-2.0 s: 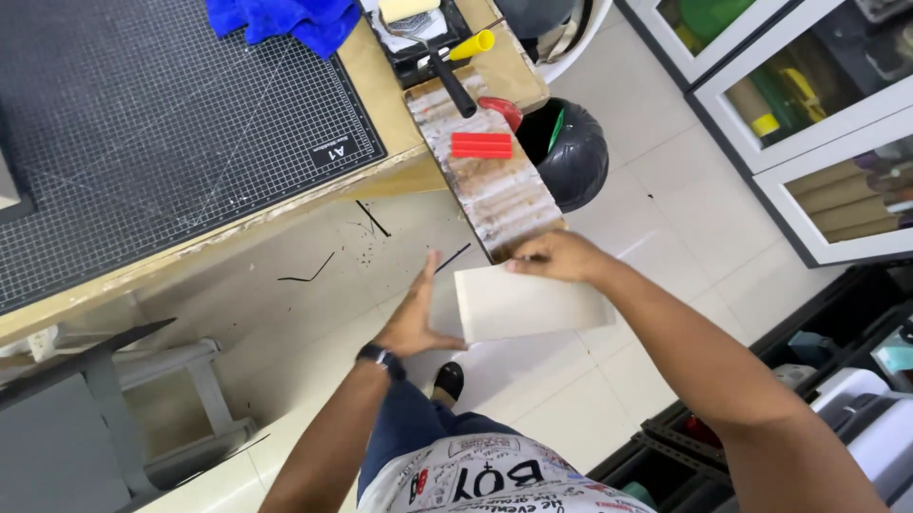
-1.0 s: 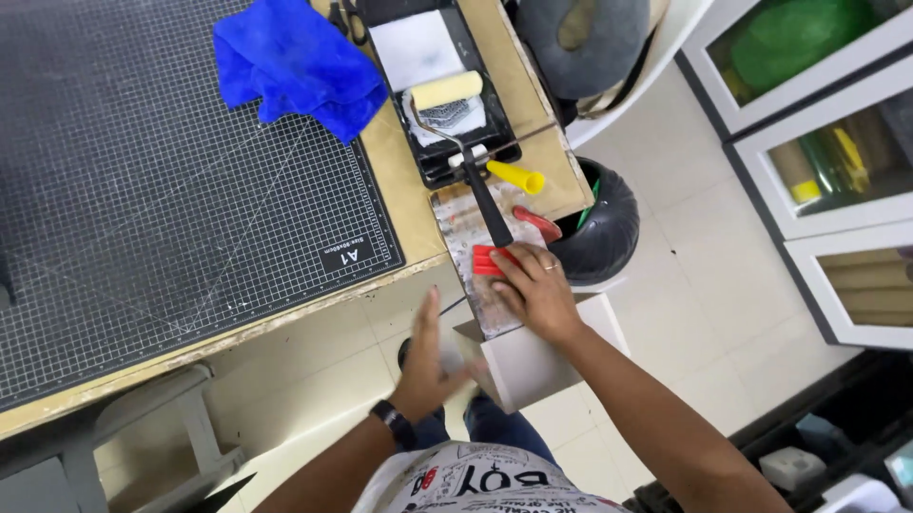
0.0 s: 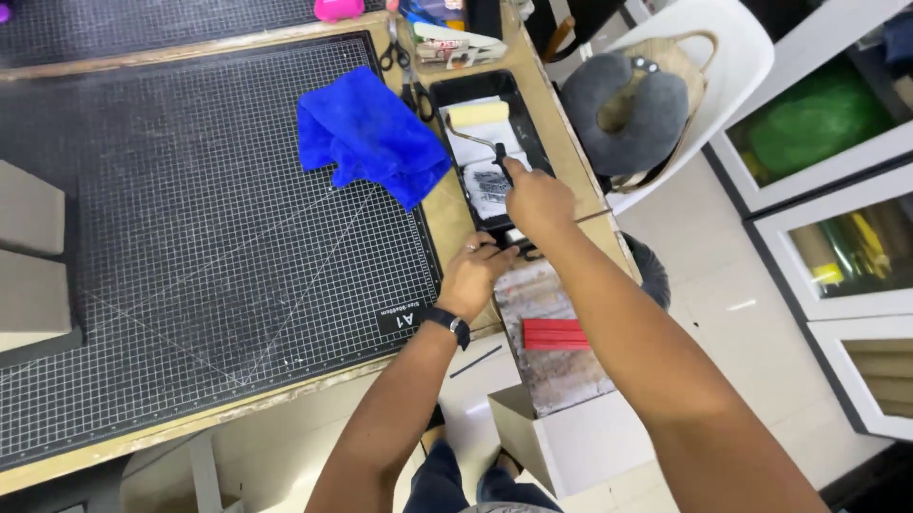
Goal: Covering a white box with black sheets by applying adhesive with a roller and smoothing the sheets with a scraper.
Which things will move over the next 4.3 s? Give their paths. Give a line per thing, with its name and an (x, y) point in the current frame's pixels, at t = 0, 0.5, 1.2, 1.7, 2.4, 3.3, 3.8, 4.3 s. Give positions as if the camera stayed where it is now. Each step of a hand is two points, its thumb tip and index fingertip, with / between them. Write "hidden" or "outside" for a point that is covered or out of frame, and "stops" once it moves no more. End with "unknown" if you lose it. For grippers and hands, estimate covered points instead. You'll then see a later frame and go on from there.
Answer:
paint roller with black handle: (495, 147) (509, 156) (522, 179) (525, 190) (509, 163) (519, 182) (539, 203) (699, 262)
left hand: (509, 261)/(517, 256) (508, 257)/(516, 253) (511, 255)/(520, 248) (512, 254)/(518, 248) (511, 259)/(514, 247) (509, 258)/(512, 251) (505, 256)/(512, 248) (509, 403)/(483, 326)
right hand: (517, 191)/(512, 164) (548, 177)/(542, 162) (558, 204)/(551, 188) (555, 204)/(551, 192) (533, 182)/(527, 163) (551, 202)/(538, 189) (563, 209)/(553, 195) (753, 353)/(750, 302)

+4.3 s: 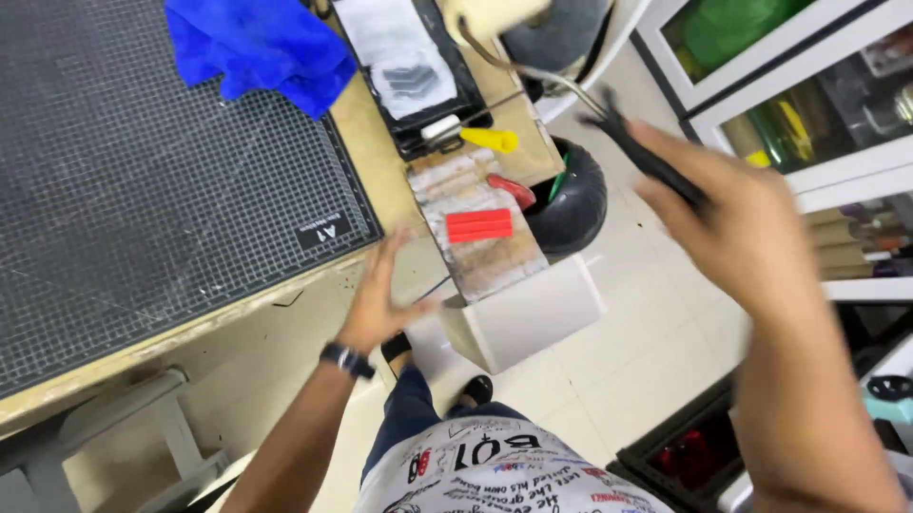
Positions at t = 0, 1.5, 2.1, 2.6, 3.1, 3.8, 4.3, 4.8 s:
paint roller with black handle: (578, 93) (565, 366) (537, 393) (527, 379) (544, 426) (611, 397) (663, 315) (668, 303)
left hand: (436, 299)/(402, 227) (507, 364)/(460, 294) (507, 365)/(460, 293) (508, 365)/(460, 292) (506, 364)/(461, 291) (507, 360)/(452, 289) (507, 358)/(455, 289) (505, 356)/(459, 289)
right hand: (637, 183)/(631, 127) (608, 448)/(596, 412) (584, 477)/(573, 434) (570, 466)/(560, 423) (589, 505)/(576, 457) (719, 429)/(676, 414) (745, 315)/(707, 302) (738, 297)/(707, 290)

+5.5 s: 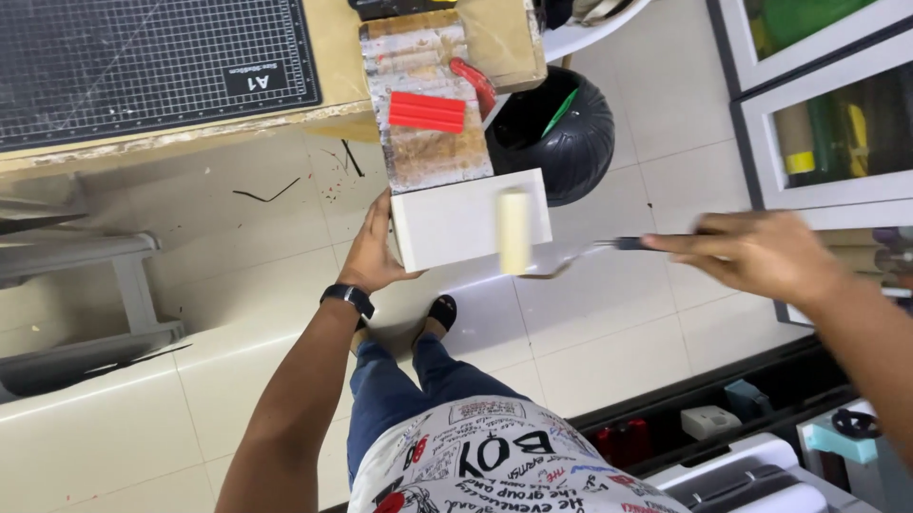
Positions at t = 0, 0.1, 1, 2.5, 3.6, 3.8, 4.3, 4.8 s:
paint roller with black handle: (588, 248) (554, 247) (580, 204) (542, 212) (587, 210) (627, 215) (631, 232) (603, 240)
left hand: (427, 270)/(393, 184) (427, 270)/(394, 185) (425, 268)/(379, 182) (417, 266)/(380, 184) (423, 271)/(380, 183) (417, 271)/(378, 184) stops
right hand: (682, 257)/(650, 242) (647, 254)/(617, 240) (670, 210)/(639, 194) (630, 210)/(600, 204) (676, 211)/(643, 192) (721, 227)/(689, 204) (724, 243)/(688, 217) (691, 246)/(659, 229)

